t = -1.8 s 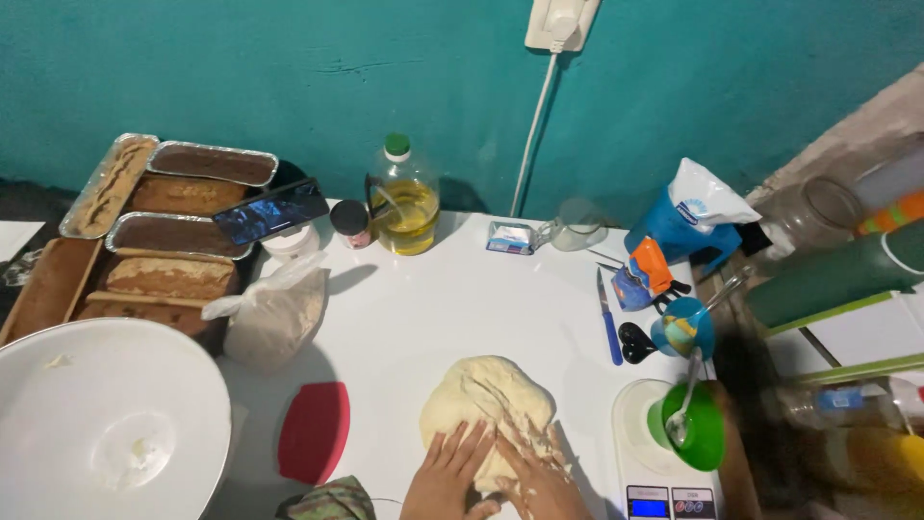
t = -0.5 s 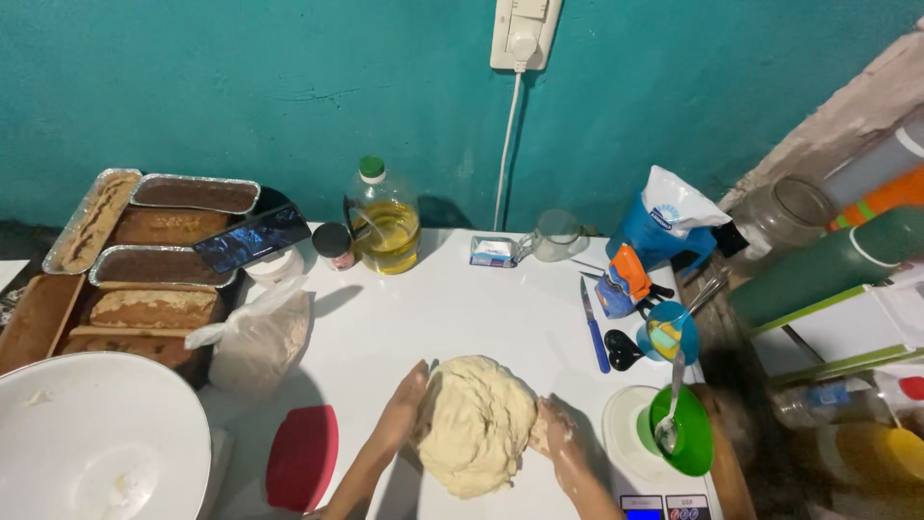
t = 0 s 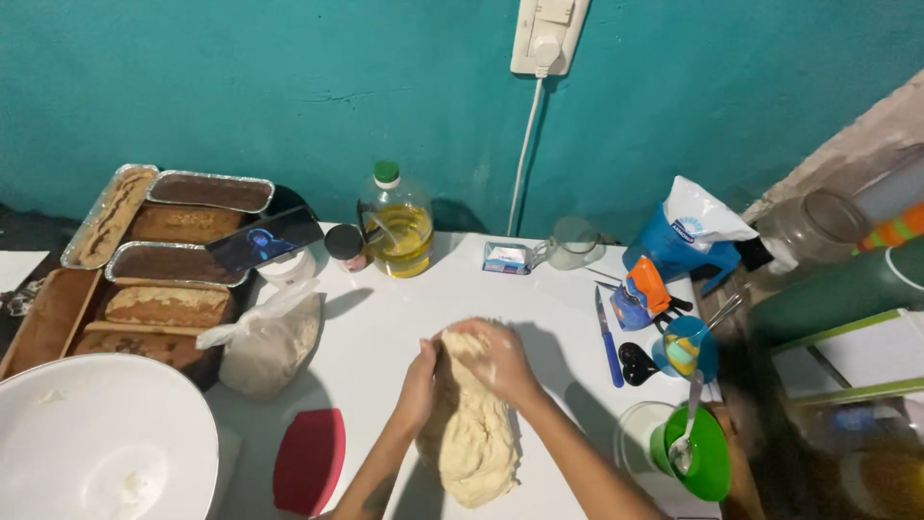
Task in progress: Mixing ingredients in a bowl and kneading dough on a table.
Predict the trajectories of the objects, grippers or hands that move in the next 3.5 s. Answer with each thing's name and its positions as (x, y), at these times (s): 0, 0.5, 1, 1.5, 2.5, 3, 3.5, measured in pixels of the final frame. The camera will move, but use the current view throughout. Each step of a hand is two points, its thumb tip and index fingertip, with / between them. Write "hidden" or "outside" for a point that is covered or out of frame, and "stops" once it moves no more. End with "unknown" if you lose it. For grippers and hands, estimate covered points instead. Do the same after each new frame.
pale lump of dough: (474, 419) (470, 442) (476, 408) (457, 428) (468, 448) (469, 431) (469, 431)
left hand: (427, 341)/(459, 333) (439, 479)/(442, 470) (431, 350)/(469, 357) (471, 482)/(462, 425) (472, 401)/(454, 393) (480, 385)/(464, 358) (465, 492)/(454, 432)
right hand: (460, 357)/(452, 332) (574, 505)/(569, 478) (487, 358)/(490, 359) unknown

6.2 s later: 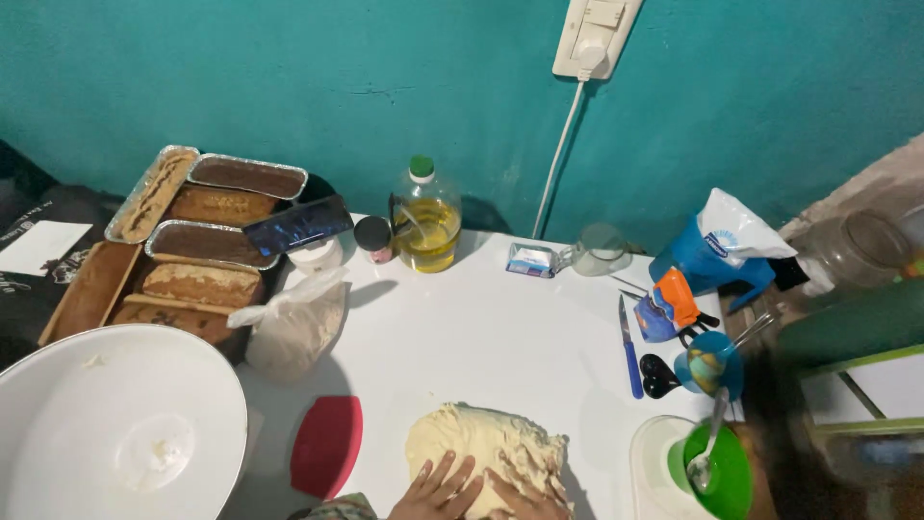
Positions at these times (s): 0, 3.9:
left hand: (470, 518)/(475, 474) (159, 465)/(77, 443)

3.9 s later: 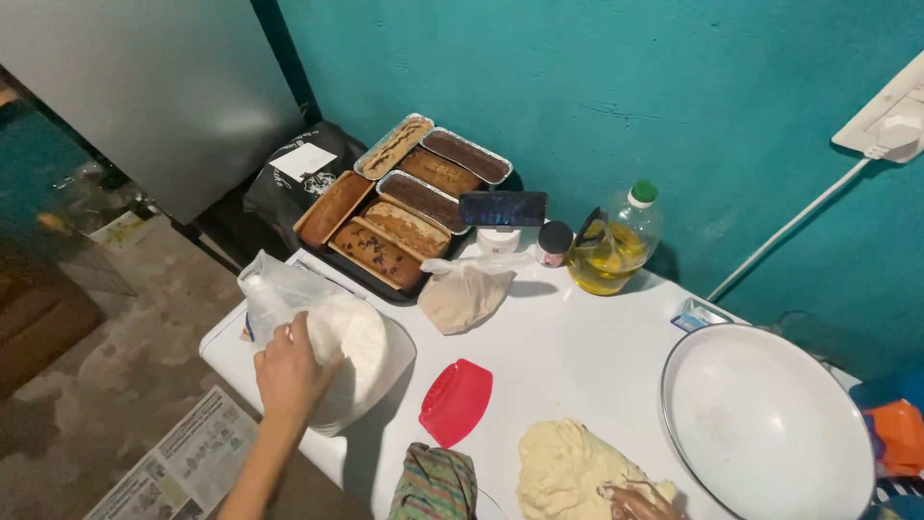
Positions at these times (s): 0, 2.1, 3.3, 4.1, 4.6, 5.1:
pale lump of dough: (577, 474) (571, 465) (588, 498) (605, 516) (601, 506) (604, 502)
large plastic bag of white flour: (332, 347) (321, 352) (349, 380) (403, 397) stops
left hand: (340, 355)/(301, 312) (319, 355)/(331, 340) (327, 300)/(320, 288) (620, 437)/(647, 429) (608, 394)/(624, 393) (613, 407)/(632, 387)
right hand: (614, 499)/(608, 490) (604, 486)/(598, 481) (640, 516)/(639, 501) outside outside outside/(681, 513)

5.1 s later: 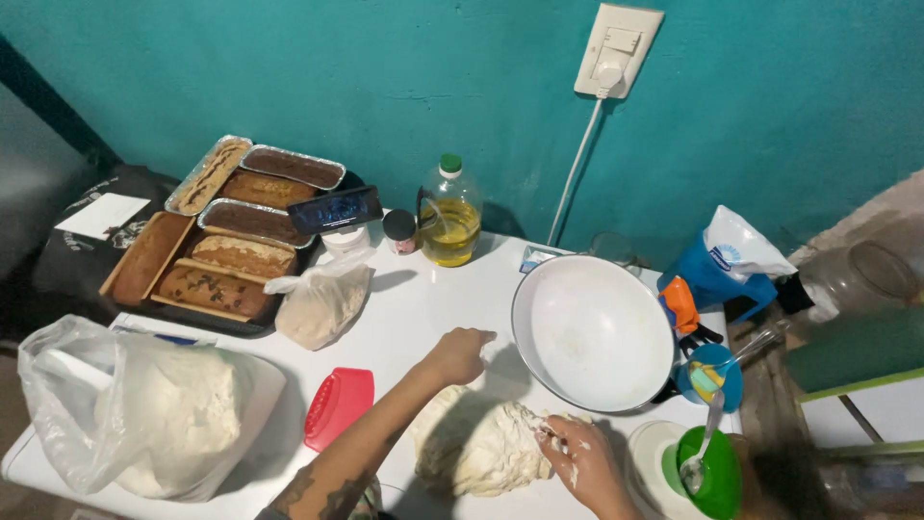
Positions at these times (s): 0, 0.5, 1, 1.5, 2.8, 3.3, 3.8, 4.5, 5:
pale lump of dough: (482, 443) (479, 440) (482, 450) (482, 451) hidden hidden (482, 448) (481, 454) (490, 418)
large white mixing bowl: (593, 334) (593, 334) (593, 334) (593, 334) (510, 343) (118, 417) (106, 422) (142, 382) (142, 382)
left hand: (478, 360)/(490, 337) (492, 442)/(518, 382) (468, 487)/(469, 427) (449, 441)/(462, 409) (425, 389)/(422, 378) outside outside (461, 468)/(459, 418) (505, 405)/(491, 350)
right hand: (541, 441)/(544, 426) (545, 442)/(552, 422) (503, 470)/(515, 439) (513, 470)/(522, 446) unknown

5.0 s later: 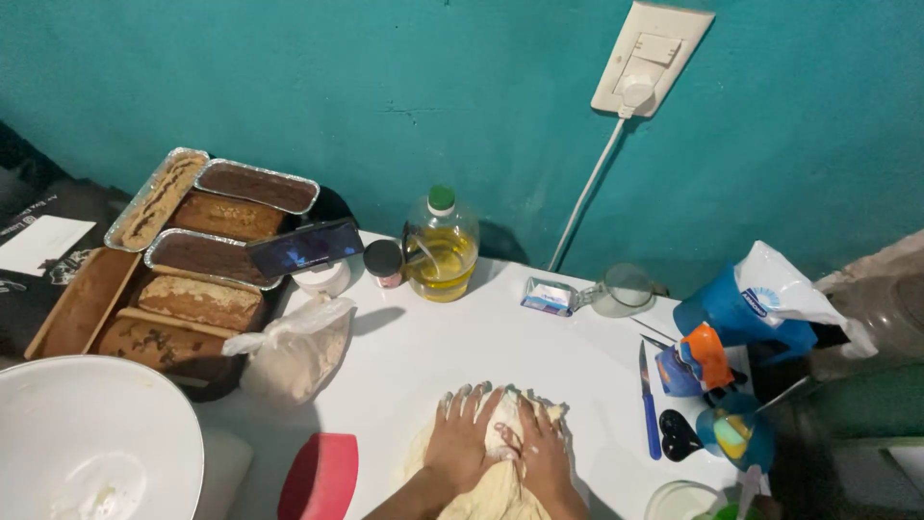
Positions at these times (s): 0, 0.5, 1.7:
pale lump of dough: (495, 465) (499, 483) (501, 515)
left hand: (512, 454)/(496, 389) (488, 467)/(488, 421) (476, 511)/(480, 469)
right hand: (505, 443)/(521, 400) (512, 472)/(512, 433) (525, 519)/(521, 476)

